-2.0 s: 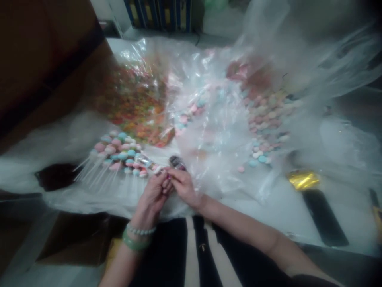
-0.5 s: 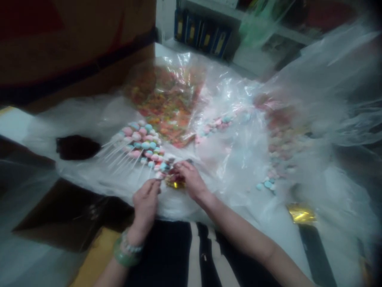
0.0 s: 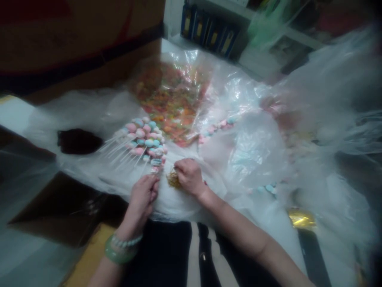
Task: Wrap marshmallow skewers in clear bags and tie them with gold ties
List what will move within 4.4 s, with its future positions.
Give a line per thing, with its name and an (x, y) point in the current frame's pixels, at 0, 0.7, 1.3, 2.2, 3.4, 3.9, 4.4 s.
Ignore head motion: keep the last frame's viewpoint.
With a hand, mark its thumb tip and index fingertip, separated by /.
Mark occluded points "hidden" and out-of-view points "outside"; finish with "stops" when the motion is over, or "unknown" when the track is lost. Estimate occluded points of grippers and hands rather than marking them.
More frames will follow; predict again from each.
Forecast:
marshmallow skewer in clear printed bag: (157, 162) (178, 164) (175, 165) (190, 200) (130, 221) hidden hidden
gold twist tie: (175, 170) (174, 176) (171, 176) (176, 197) hidden hidden hidden
left hand: (160, 175)/(157, 181) (177, 177)/(173, 183) (177, 175)/(174, 182) (180, 196)/(172, 203) (121, 230)/(129, 218) unknown
right hand: (176, 169)/(173, 171) (176, 180)/(177, 184) (178, 181)/(176, 184) (178, 200)/(185, 207) (165, 204)/(172, 209) (201, 176)/(201, 178) (204, 172)/(205, 173)

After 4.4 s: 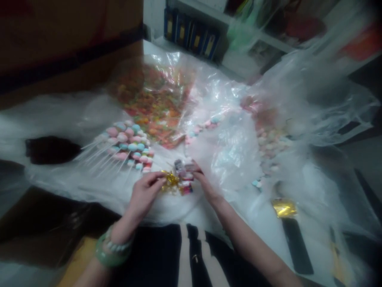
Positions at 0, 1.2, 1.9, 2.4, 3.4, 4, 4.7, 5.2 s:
pastel marshmallow skewer: (148, 160) (148, 160) (148, 160) (148, 156) (155, 183) (152, 185) (155, 185) (156, 184)
clear bag with colorful print: (184, 174) (122, 190) (130, 189) (129, 185) (120, 171) (127, 172) stops
left hand: (167, 180)/(166, 176) (123, 178)/(119, 184) (133, 177)/(127, 180) (132, 177)/(126, 177) (116, 167)/(115, 165) (119, 167)/(118, 163) (125, 167)/(121, 168) (129, 166)/(123, 170)
right hand: (191, 174)/(192, 174) (149, 183)/(146, 186) (148, 182)/(153, 181) (142, 177)/(145, 175) (178, 203)/(178, 207) (180, 202)/(174, 207) (181, 194)/(178, 198) (181, 198)/(180, 198)

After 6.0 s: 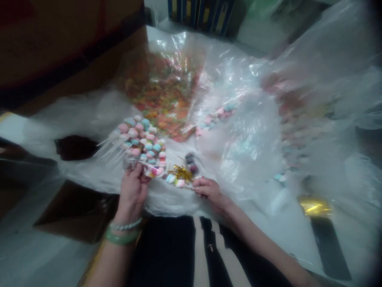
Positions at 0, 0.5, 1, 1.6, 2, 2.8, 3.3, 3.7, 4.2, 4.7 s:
pastel marshmallow skewer: (171, 179) (168, 187) (182, 181) (187, 193) (181, 197) (181, 191) (178, 189) (183, 180) (172, 168) (175, 165)
clear bag with colorful print: (141, 167) (147, 172) (160, 186) (159, 184) (164, 192) (174, 184) (173, 184) (157, 181) (165, 174) (163, 172)
left hand: (145, 162)/(139, 161) (151, 167)/(148, 164) (162, 188)/(156, 188) (170, 184)/(166, 185) (175, 183)/(171, 183) (174, 185)/(176, 185) (172, 188)/(174, 179) (165, 170)/(166, 166) (170, 161)/(174, 163) (173, 173)/(173, 168)
right hand: (195, 190)/(194, 190) (196, 191)/(195, 193) (208, 191)/(207, 195) (214, 201)/(213, 204) (199, 207)/(200, 213) (193, 200)/(193, 207) (190, 196)/(188, 202) (192, 194)/(191, 197) (178, 184)/(177, 182) (182, 181)/(180, 179)

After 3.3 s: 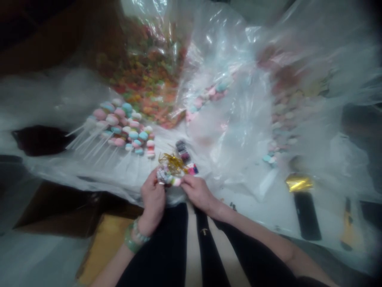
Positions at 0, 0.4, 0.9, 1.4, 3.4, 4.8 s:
pastel marshmallow skewer: (169, 179) (173, 169) (159, 157) (162, 155) (172, 158) (167, 168)
clear bag with colorful print: (163, 174) (144, 173) (152, 164) (150, 162) (144, 154) (139, 160)
left hand: (162, 178)/(164, 168) (151, 160)/(154, 156) (157, 150)/(162, 152) (162, 162)/(161, 157) (142, 156)/(146, 146) (140, 153)/(140, 155)
right hand: (181, 184)/(180, 191) (183, 183)/(182, 186) (166, 174)/(166, 172) (171, 170)/(169, 168) unknown

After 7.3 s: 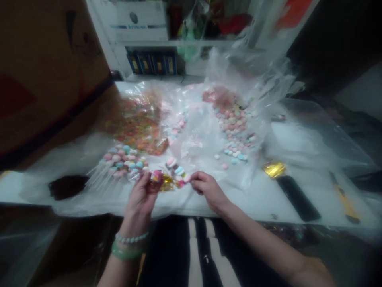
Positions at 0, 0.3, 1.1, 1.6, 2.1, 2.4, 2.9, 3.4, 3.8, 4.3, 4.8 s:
pastel marshmallow skewer: (178, 170) (172, 172) (172, 198) (176, 196) (173, 199) (171, 202) (171, 201) (172, 201) (165, 203) (165, 199) (165, 199)
clear bag with colorful print: (147, 175) (157, 183) (144, 195) (149, 195) (152, 193) (152, 193) (153, 190) (154, 189) (145, 190) (145, 191) (148, 192)
left hand: (150, 172)/(147, 173) (159, 177)/(156, 178) (150, 192)/(149, 190) (155, 193)/(154, 191) (162, 189)/(161, 191) (161, 191)/(163, 191) (163, 193)/(165, 193) (166, 192)/(168, 195) (155, 189)/(162, 192) (156, 190)/(163, 191) (156, 193)/(166, 193)
right hand: (190, 183)/(189, 183) (182, 190)/(178, 186) (191, 206)/(186, 211) (196, 201)/(188, 202) (190, 205)/(184, 207) (185, 210)/(181, 212) (187, 208)/(180, 210) (184, 211)/(183, 211) (180, 214)/(174, 212) (181, 209)/(180, 213) (177, 208)/(178, 208)

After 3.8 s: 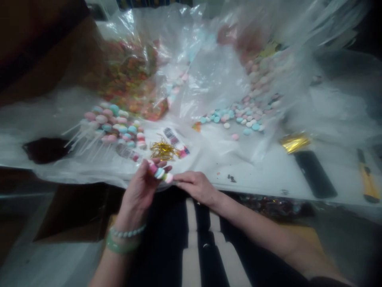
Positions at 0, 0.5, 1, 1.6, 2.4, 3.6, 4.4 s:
clear bag with colorful print: (135, 157) (135, 158) (139, 160) (136, 158) (145, 155) (139, 166) (140, 168)
left hand: (148, 156)/(157, 160) (149, 157)/(158, 159) (150, 162)/(162, 162) (143, 154)/(150, 157) (152, 154)/(162, 158) (148, 159)/(148, 159) (145, 160)/(151, 161)
right hand: (178, 185)/(171, 183) (179, 180)/(179, 184) (175, 178)/(176, 179) (174, 178)/(175, 179) (174, 177)/(175, 178) (177, 178)/(179, 178) (177, 177)/(178, 179)

